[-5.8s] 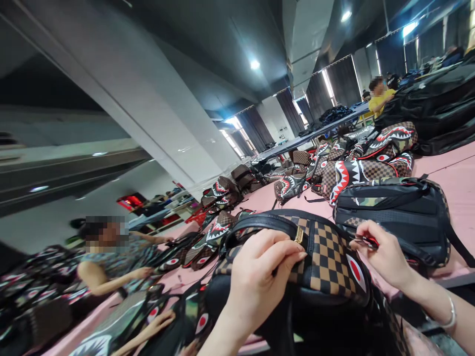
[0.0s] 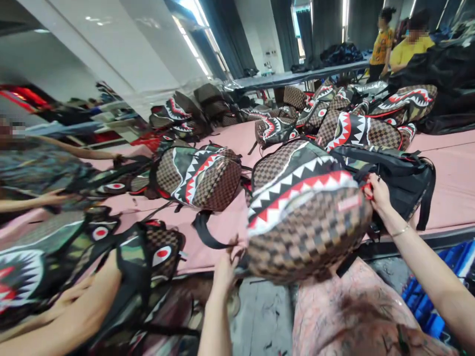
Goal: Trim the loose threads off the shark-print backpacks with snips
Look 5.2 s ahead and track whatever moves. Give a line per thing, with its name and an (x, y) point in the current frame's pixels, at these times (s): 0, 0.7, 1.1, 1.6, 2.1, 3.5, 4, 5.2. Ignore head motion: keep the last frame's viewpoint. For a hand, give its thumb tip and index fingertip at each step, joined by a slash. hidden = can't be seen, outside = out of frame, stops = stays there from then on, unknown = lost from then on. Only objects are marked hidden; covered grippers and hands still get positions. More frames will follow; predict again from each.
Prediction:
checkered shark-print backpack: hidden (304, 225) (312, 230) (315, 230) (316, 229) (312, 228) (307, 228) (302, 231)
red-handled thread snips: hidden (383, 282) (382, 271) (373, 268) (378, 256) (365, 240) (354, 251) (352, 260)

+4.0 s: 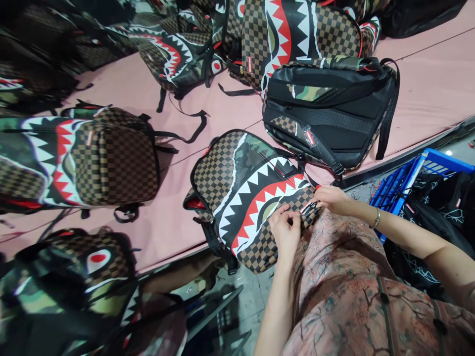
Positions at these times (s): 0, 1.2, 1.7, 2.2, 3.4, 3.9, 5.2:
checkered shark-print backpack: (251, 198) (243, 203) (238, 193) (255, 177) (245, 210) (241, 211) (252, 237)
red-handled thread snips: (311, 207) (310, 216) (306, 218) (308, 215) (326, 205) (322, 208) hidden
left hand: (296, 214)/(297, 217) (291, 214)/(294, 221) (293, 212)/(294, 217) (298, 216)/(299, 218) (294, 247)/(287, 229) (291, 248)/(286, 230) (297, 275)/(295, 259)
right hand: (315, 205)/(311, 204) (317, 221)/(312, 217) (307, 230)/(309, 223) (307, 221)/(306, 212) (319, 210)/(322, 209) (316, 212)/(320, 211) (294, 172)/(292, 169)

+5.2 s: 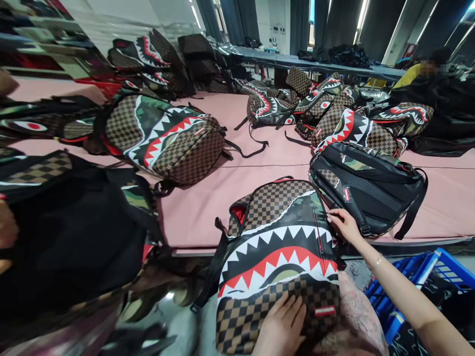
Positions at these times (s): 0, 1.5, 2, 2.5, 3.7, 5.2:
checkered shark-print backpack: (276, 262) (267, 231) (296, 249) hidden (300, 241) (302, 247)
red-handled thread snips: hidden (384, 201) (318, 253) (311, 268) (291, 257) (278, 252)
left hand: (304, 331)/(308, 309) (237, 279)/(245, 262) (227, 320)/(235, 325) unknown
right hand: (332, 217)/(329, 214) (400, 198)/(399, 192) (318, 250)/(315, 243) (308, 266)/(304, 258) (299, 256)/(293, 255) (279, 254)/(278, 250)

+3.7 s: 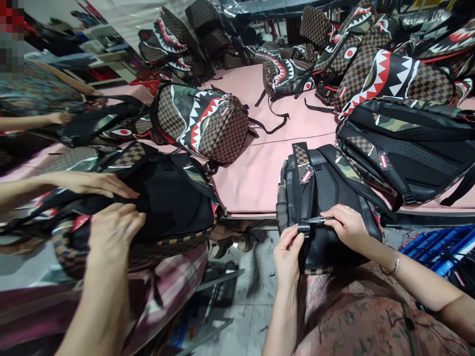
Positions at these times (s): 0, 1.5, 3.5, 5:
red-handled thread snips: (319, 220) (307, 215) (319, 226) (340, 228)
left hand: (302, 235)/(301, 229) (285, 231)/(289, 228) (244, 293)/(238, 267) (316, 237)/(317, 242)
right hand: (326, 219)/(321, 218) (307, 216)/(306, 213) (307, 215)/(313, 217) (338, 228)/(334, 226)

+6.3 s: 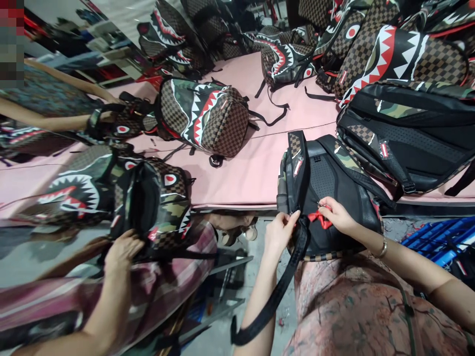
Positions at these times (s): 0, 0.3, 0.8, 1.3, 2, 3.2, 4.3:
red-handled thread snips: (320, 217) (316, 226) (304, 234) (303, 232) (304, 233) (313, 217) (314, 215)
left hand: (296, 215)/(293, 227) (293, 210)/(293, 209) (286, 206)/(285, 201) (289, 217)/(295, 212) (290, 215)/(293, 215) (303, 224)/(297, 210) (295, 215)/(291, 212)
right hand: (317, 210)/(320, 210) (302, 209)/(304, 214) (291, 221)/(296, 222) (297, 223)/(299, 225) (301, 223)/(300, 224) (312, 218)/(311, 219) (314, 218)/(311, 214)

